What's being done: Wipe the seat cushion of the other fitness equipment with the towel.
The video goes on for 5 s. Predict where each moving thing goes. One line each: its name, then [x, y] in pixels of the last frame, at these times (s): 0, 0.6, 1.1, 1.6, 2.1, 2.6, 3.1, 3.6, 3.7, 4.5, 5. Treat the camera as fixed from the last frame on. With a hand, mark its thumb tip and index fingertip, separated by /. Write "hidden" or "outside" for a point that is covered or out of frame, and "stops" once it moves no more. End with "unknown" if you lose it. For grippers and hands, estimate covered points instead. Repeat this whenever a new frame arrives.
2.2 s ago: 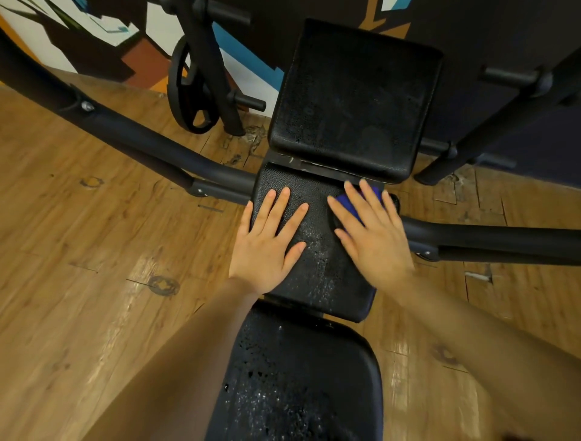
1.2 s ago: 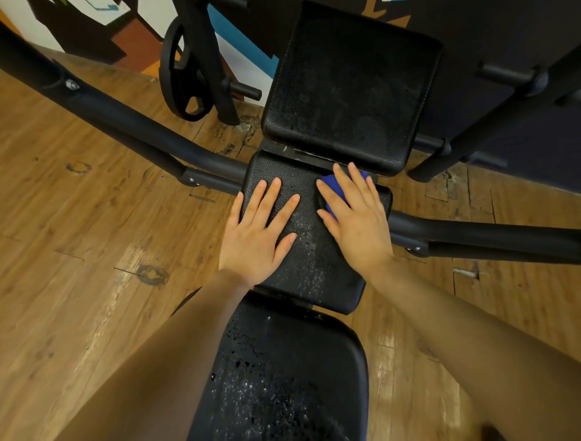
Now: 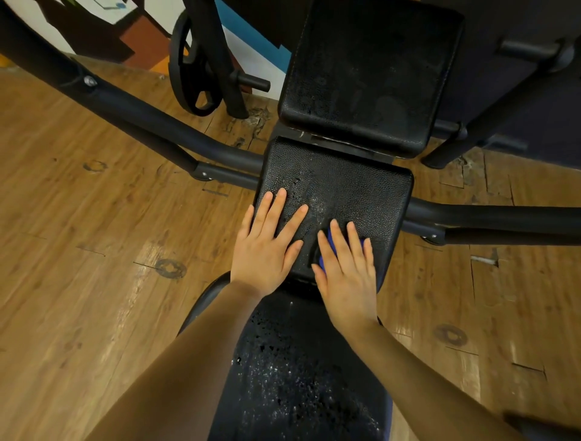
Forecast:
blue towel: [336, 251] [352, 246] [370, 225] [361, 219] [350, 237] [336, 194] [338, 199] [295, 219] [293, 218] [304, 211] [315, 179]
left hand: [297, 236]/[299, 204] [297, 237]/[299, 205] [298, 237]/[300, 204] [297, 237]/[299, 204] [297, 237]/[297, 206] [296, 238]/[296, 207] [318, 208]/[322, 170] [296, 234]/[302, 201] [293, 231]/[299, 199] [312, 233]/[317, 198] [322, 197]/[327, 163]
right hand: [319, 262]/[324, 231] [335, 254]/[342, 224] [348, 230]/[360, 201] [341, 225]/[348, 194] [329, 240]/[344, 209] [319, 195]/[330, 164] [368, 214]/[381, 185] [362, 219]/[368, 185] [358, 208]/[363, 176] [352, 204]/[361, 172] [351, 206]/[360, 173]

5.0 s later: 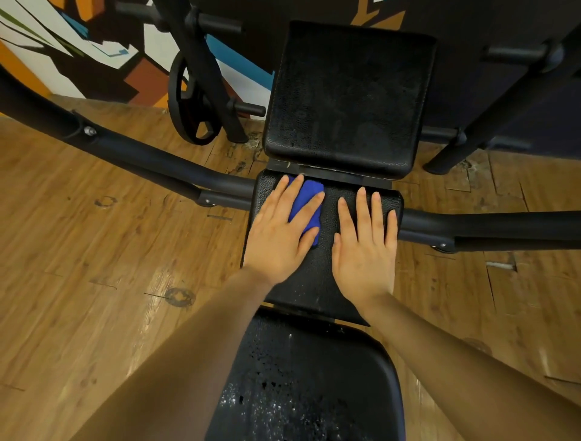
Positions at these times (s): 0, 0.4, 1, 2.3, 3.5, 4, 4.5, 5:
blue towel: [303, 209] [300, 246] [297, 260] [283, 284] [264, 244] [273, 191] [259, 257] [257, 254]
left hand: [312, 226]/[313, 192] [310, 260]/[311, 225] [308, 275]/[307, 241] [296, 296]/[294, 262] [278, 256]/[273, 225] [287, 208]/[283, 174] [272, 271]/[268, 236] [273, 270]/[262, 234]
right hand: [342, 233]/[348, 198] [342, 233]/[349, 198] [343, 233]/[349, 199] [341, 237]/[347, 203] [324, 231]/[330, 197] [318, 232]/[330, 196] stops

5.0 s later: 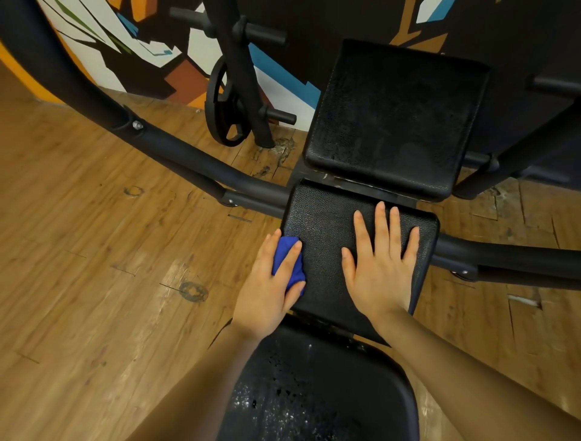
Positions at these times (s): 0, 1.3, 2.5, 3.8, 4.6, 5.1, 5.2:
blue towel: [287, 261] [285, 242] [277, 259] [230, 322] [269, 326] [296, 334] [281, 332]
left hand: [301, 278]/[294, 241] [296, 263]/[293, 226] [291, 269]/[276, 231] [249, 316]/[207, 301] [293, 319]/[267, 309] [316, 328]/[286, 316] [301, 322]/[270, 313]
right hand: [348, 246]/[363, 212] [349, 246]/[367, 212] [347, 248]/[366, 213] [312, 290]/[277, 268] [313, 290]/[281, 268] [316, 296]/[290, 281] [318, 303]/[289, 284]

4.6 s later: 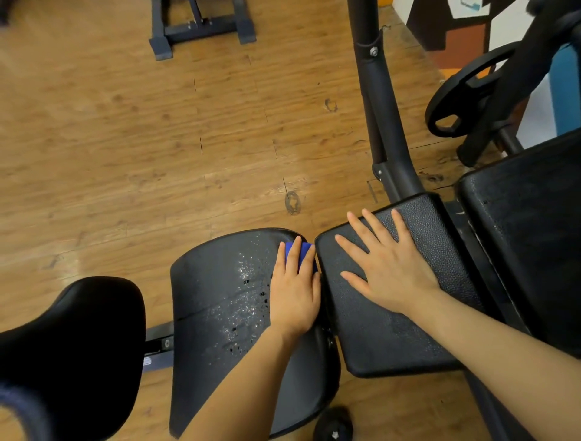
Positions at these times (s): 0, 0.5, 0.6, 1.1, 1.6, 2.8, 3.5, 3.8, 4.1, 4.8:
blue towel: [298, 256] [305, 280] [299, 268] [297, 265] [299, 265] [272, 243] [272, 284] [262, 234] [264, 268] [253, 256]
left hand: [314, 270]/[309, 248] [319, 293]/[313, 265] [316, 278]/[307, 252] [312, 278]/[304, 252] [310, 273]/[301, 248] [277, 244]/[272, 224] [278, 286]/[274, 262] [264, 236]/[261, 221] [272, 275]/[266, 253] [257, 261]/[251, 242]
right hand: [345, 270]/[345, 236] [342, 276]/[341, 250] [338, 281]/[338, 251] stops

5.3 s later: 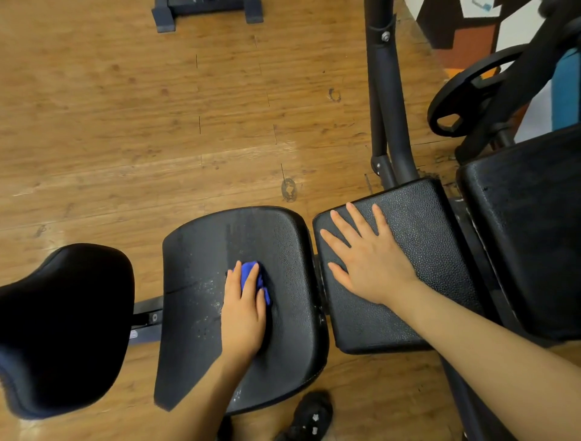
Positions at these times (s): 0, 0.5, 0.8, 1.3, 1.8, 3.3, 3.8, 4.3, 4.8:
blue towel: [252, 281] [241, 235] [238, 221] [241, 274] [233, 227] [207, 225] [205, 260] [205, 245] [206, 239]
left hand: [258, 289]/[255, 264] [246, 240]/[242, 220] [242, 225]/[237, 203] [247, 279]/[244, 255] [236, 233]/[233, 211] [208, 231]/[212, 214] [212, 268]/[216, 251] [210, 250]/[215, 233] [214, 240]/[213, 224]
right hand: [332, 262]/[332, 233] [331, 262]/[331, 232] [331, 262]/[330, 232] [332, 263]/[332, 234] [332, 262]/[333, 233] [241, 250]/[241, 230] [236, 251]/[239, 227] stops

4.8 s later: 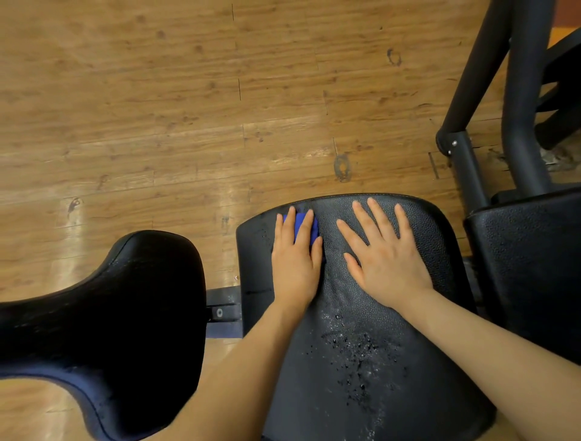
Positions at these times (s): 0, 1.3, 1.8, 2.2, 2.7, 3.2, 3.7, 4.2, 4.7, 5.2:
blue towel: [303, 233] [294, 239] [284, 232] [276, 209] [272, 272] [263, 220] [262, 252] [260, 258] [254, 233] [256, 284]
left hand: [318, 236]/[309, 214] [302, 243]/[298, 222] [294, 232]/[289, 211] [281, 210]/[278, 191] [280, 277]/[279, 250] [268, 223]/[266, 203] [270, 256]/[266, 232] [266, 262]/[265, 237] [260, 237]/[257, 214] [262, 289]/[261, 263]

